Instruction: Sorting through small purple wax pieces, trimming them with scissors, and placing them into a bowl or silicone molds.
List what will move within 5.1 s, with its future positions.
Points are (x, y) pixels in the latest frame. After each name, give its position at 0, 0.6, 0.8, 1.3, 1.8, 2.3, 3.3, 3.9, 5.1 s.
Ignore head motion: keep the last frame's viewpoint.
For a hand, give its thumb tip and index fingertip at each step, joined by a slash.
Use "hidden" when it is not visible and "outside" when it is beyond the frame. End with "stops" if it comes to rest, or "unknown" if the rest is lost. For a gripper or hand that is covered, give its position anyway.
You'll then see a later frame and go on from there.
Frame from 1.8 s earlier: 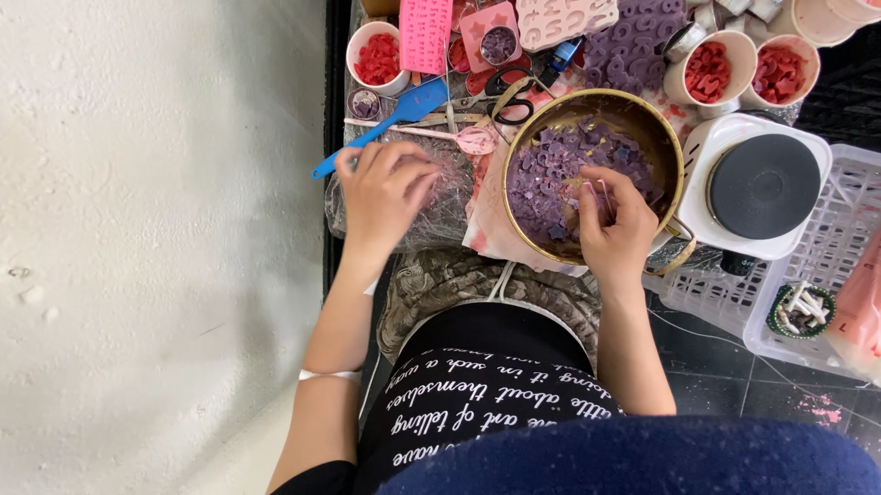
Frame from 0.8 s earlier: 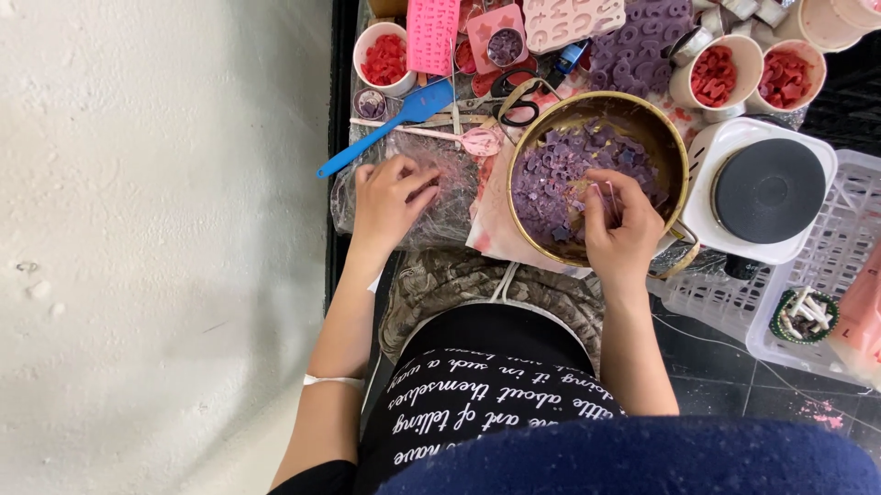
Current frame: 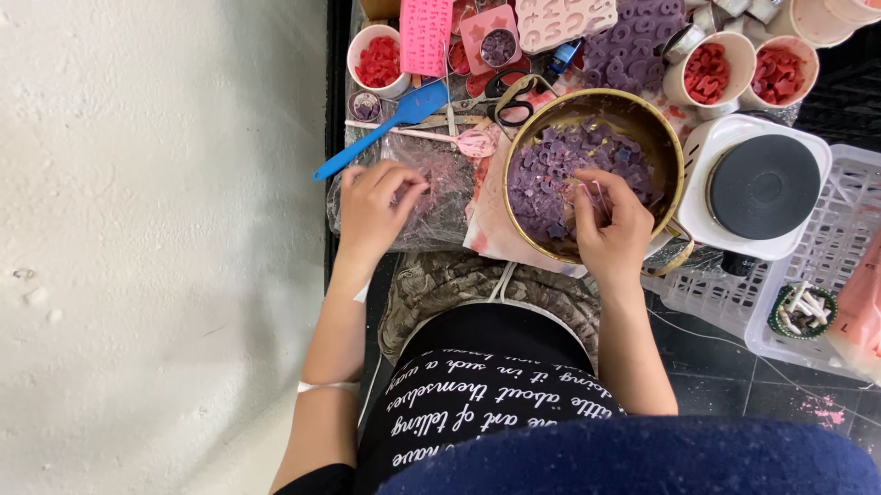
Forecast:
left hand: (425, 187)/(415, 185) (473, 191)/(477, 158) (454, 223)/(438, 170) (435, 180)/(426, 151) (429, 181)/(425, 177) (452, 170)/(446, 169) (537, 222)/(532, 189) (547, 227)/(531, 227) (430, 159)/(421, 157)
right hand: (580, 189)/(583, 175) (587, 189)/(588, 174) (585, 191)/(586, 176) (579, 192)/(579, 179) (579, 193)/(577, 178) (576, 196)/(576, 182) (649, 212)/(649, 183) (579, 214)/(578, 212) (605, 103)/(614, 69)

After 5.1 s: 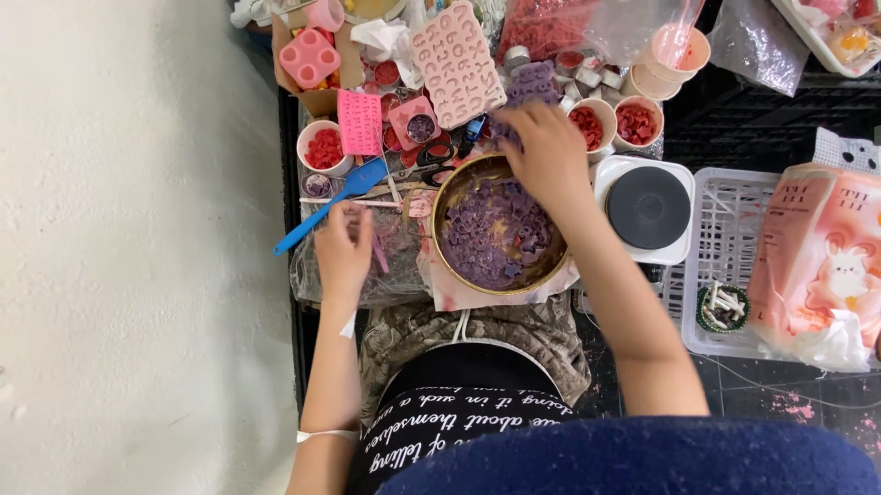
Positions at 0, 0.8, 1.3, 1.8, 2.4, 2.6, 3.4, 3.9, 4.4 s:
pale pink alphabet silicone mold: (457, 66) (477, 65) (477, 167) (428, 177) (413, 187) (391, 159) (424, 30) (433, 39) (433, 39)
left hand: (368, 212)/(360, 212) (428, 115)/(463, 115) (469, 198)/(471, 174) (433, 215)/(432, 195) (420, 219)/(414, 201) (394, 183)/(391, 168) (418, 53)/(385, 8) (471, 170)/(484, 155) (521, 128)/(495, 127)
right hand: (503, 145)/(501, 118) (526, 63)/(529, 47) (515, 225)/(520, 217) (501, 224)/(498, 215) (509, 225)/(492, 204) (530, 236)/(503, 203) (534, 73)/(537, 30) (532, 61)/(542, 37) (541, 36)/(549, 16)

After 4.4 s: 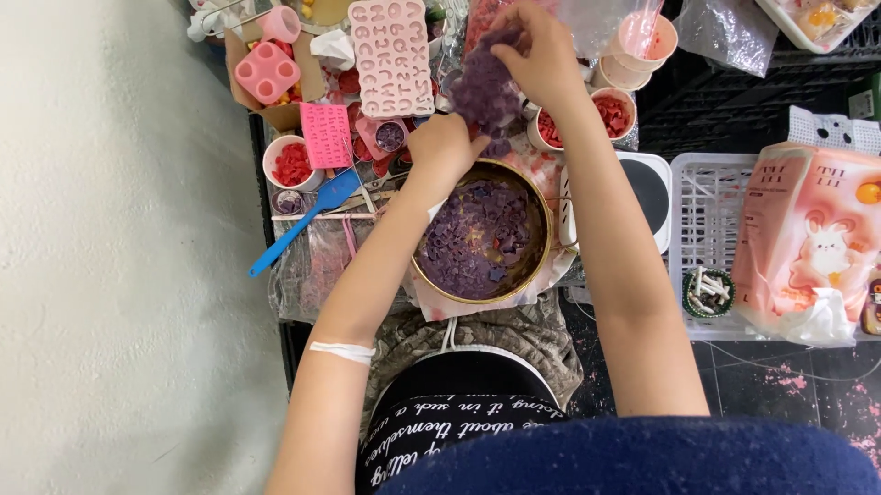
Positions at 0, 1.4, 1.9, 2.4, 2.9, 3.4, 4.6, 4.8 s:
purple wax sheet with letters: (489, 85) (473, 40) (474, 65) (465, 73) stops
flat purple wax piece: hidden (406, 141) (364, 182) (352, 193) (349, 192) (357, 188) (371, 217) (417, 240)
left hand: (487, 139)/(461, 140) (424, 133)/(429, 118) (383, 183)/(380, 170) (367, 185)/(364, 173) (364, 185)/(361, 174) (371, 181)/(368, 169) (364, 207)/(364, 203) (401, 228)/(400, 220)
right hand: (496, 49)/(501, 29) outside (508, 36)/outside (490, 122)/(492, 127) (487, 126)/(490, 122) (508, 131)/(491, 132) (466, 231)/(463, 220) (479, 226)/(482, 216)

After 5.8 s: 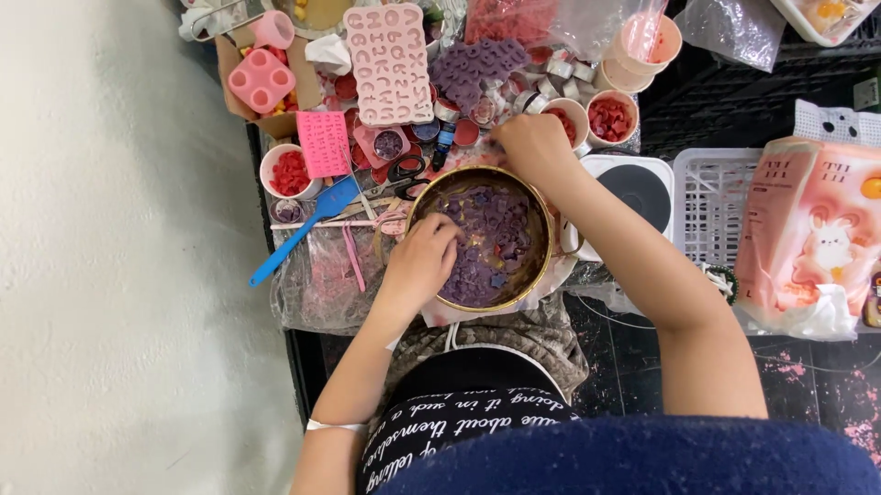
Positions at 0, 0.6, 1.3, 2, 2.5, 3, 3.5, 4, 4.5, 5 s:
black-handled scissors: (396, 180) (396, 180) (396, 180) (395, 169) (334, 143) (454, 186) (459, 219) (502, 231) (546, 238) (496, 284)
small purple wax letter fragment: hidden hidden hidden (492, 223) (497, 216) (482, 213) (447, 203) (411, 194) (436, 200) (457, 211)
left hand: (454, 246)/(457, 241) (394, 212)/(397, 204) (356, 228)/(352, 217) (384, 181)/(378, 171) (360, 155)/(336, 143) (476, 223)/(472, 205) (465, 251)/(462, 237) (402, 195)/(404, 194) (429, 209)/(432, 192) (448, 221)/(447, 200)
right hand: (503, 152)/(504, 145) (521, 205)/(517, 176) (485, 236)/(482, 225) (499, 214)/(493, 205) (502, 209)/(497, 204) (492, 219)/(496, 213) (496, 212)/(468, 196) (516, 251)/(527, 233) (517, 269)/(526, 237) (489, 320)/(492, 289)

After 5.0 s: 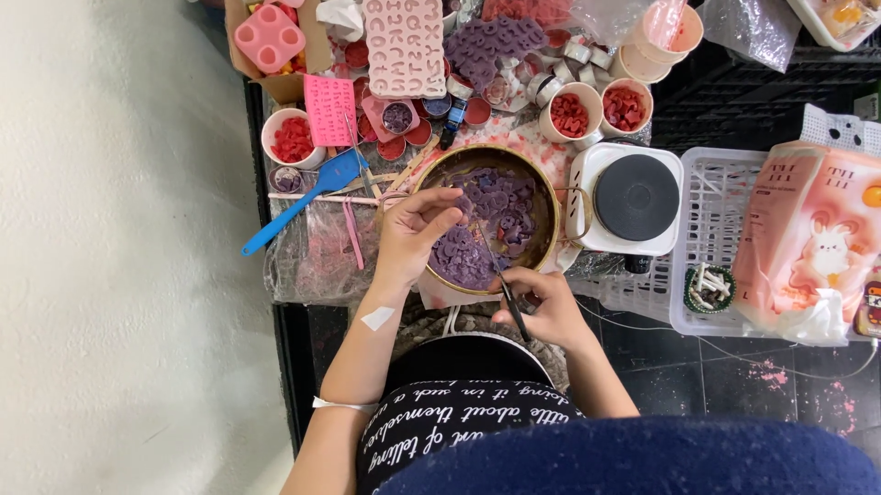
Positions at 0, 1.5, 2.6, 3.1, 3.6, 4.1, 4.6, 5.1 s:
black-handled scissors: (502, 282) (518, 264) (514, 265) (514, 265) (505, 276) (504, 271) (519, 268) (516, 267)
left hand: (454, 215)/(454, 193) (458, 211)/(467, 201) (451, 209)/(462, 202) (449, 207)/(455, 195) (460, 208)/(463, 192) (464, 211)/(463, 192) (392, 203)/(392, 185) (285, 186)/(283, 179)
right hand: (491, 318)/(495, 286) (522, 296)/(505, 281) (502, 295)/(520, 260) (499, 298)/(517, 261) (486, 304)/(497, 275) (490, 306)/(498, 285) (502, 303)/(509, 282) (503, 299)/(505, 281)

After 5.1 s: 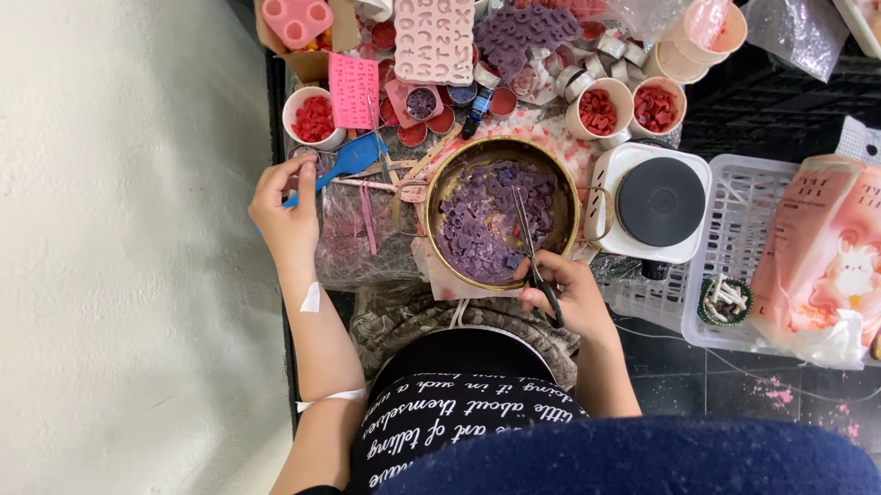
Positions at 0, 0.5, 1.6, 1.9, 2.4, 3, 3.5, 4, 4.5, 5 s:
black-handled scissors: (533, 264) (534, 263) (549, 257) stops
brass pot of purple wax pieces: (501, 213) (501, 213) (506, 233) (509, 232) (509, 234) (507, 220) stops
small pink whisk: (374, 184) hidden hidden (379, 188) (373, 184) (337, 186) stops
left hand: (307, 165)/(305, 158) (454, 134)/(451, 114) (421, 174)/(420, 158) (419, 213)/(413, 192) (410, 205)/(394, 189) (410, 202)/(405, 183) (407, 171)/(412, 168) (443, 184)/(445, 178) (403, 186)/(403, 184) (418, 184)/(406, 182)
right hand: (517, 296)/(520, 278) (520, 293)/(523, 279) (522, 276)/(531, 259) (523, 272)/(531, 261) (522, 273)/(528, 268) (528, 264)/(523, 261) stops

